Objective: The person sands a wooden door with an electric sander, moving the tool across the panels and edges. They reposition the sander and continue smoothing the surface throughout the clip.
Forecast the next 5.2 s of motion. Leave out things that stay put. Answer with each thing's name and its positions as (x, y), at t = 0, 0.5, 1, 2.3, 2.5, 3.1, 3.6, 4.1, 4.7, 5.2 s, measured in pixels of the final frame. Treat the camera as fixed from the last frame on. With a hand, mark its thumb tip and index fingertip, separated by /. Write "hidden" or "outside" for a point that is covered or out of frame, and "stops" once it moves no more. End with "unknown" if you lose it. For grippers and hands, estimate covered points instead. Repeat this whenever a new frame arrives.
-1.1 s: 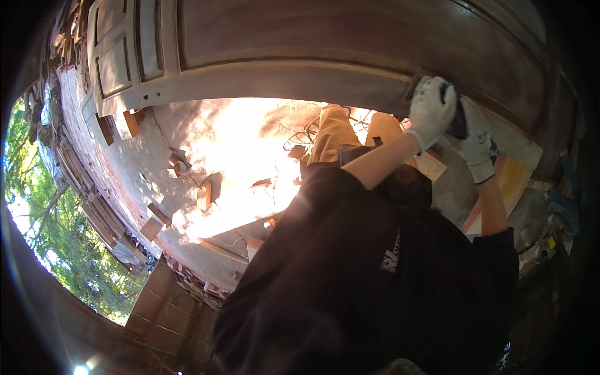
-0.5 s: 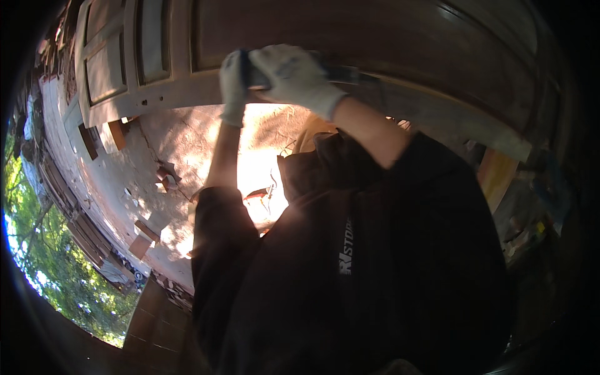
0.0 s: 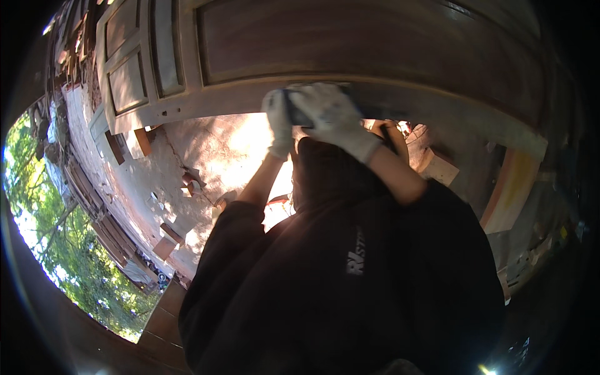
dark blue-gray electric sander: (314, 105) (419, 115) (288, 95) (404, 97) (364, 96) (433, 101) (533, 140) (498, 124) (447, 121) (542, 153)
left hand: (282, 93)/(283, 91) (419, 107)/(418, 94) (235, 99)/(244, 92) (379, 61)/(381, 61) (323, 63)/(325, 69) (412, 62)/(408, 61) (537, 116)/(528, 105) (482, 88)/(474, 83) (419, 92)/(425, 98) (541, 124)/(537, 128)
right hand: (302, 123)/(293, 95) (410, 132)/(426, 100) (263, 118)/(259, 96) (387, 98)/(404, 80) (333, 101)/(345, 79) (419, 101)/(439, 82) (527, 139)/(540, 126) (497, 134)/(506, 115) (445, 141)/(454, 116) (542, 158)/(552, 148)

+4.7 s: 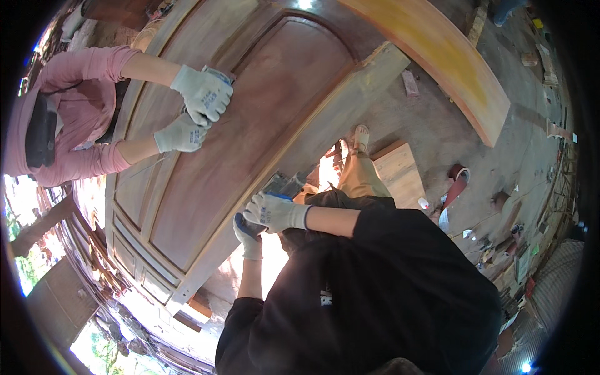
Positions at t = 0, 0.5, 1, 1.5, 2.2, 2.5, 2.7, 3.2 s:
dark blue-gray electric sander: (269, 202) (377, 75) (354, 85) (306, 157) (403, 36) (366, 66) (380, 59) (355, 72)
left hand: (236, 213)/(247, 205) (341, 59)/(348, 66) (321, 69)/(327, 72) (269, 162)/(273, 165) (391, 13)/(378, 19) (343, 48)/(335, 56) (354, 37)/(346, 43) (330, 56)/(325, 64)
right hand: (267, 225)/(250, 211) (371, 88)/(370, 56) (340, 98)/(344, 69) (297, 182)/(285, 156) (389, 42)/(397, 20) (356, 79)/(359, 52) (368, 69)/(371, 42) (345, 90)/(344, 60)

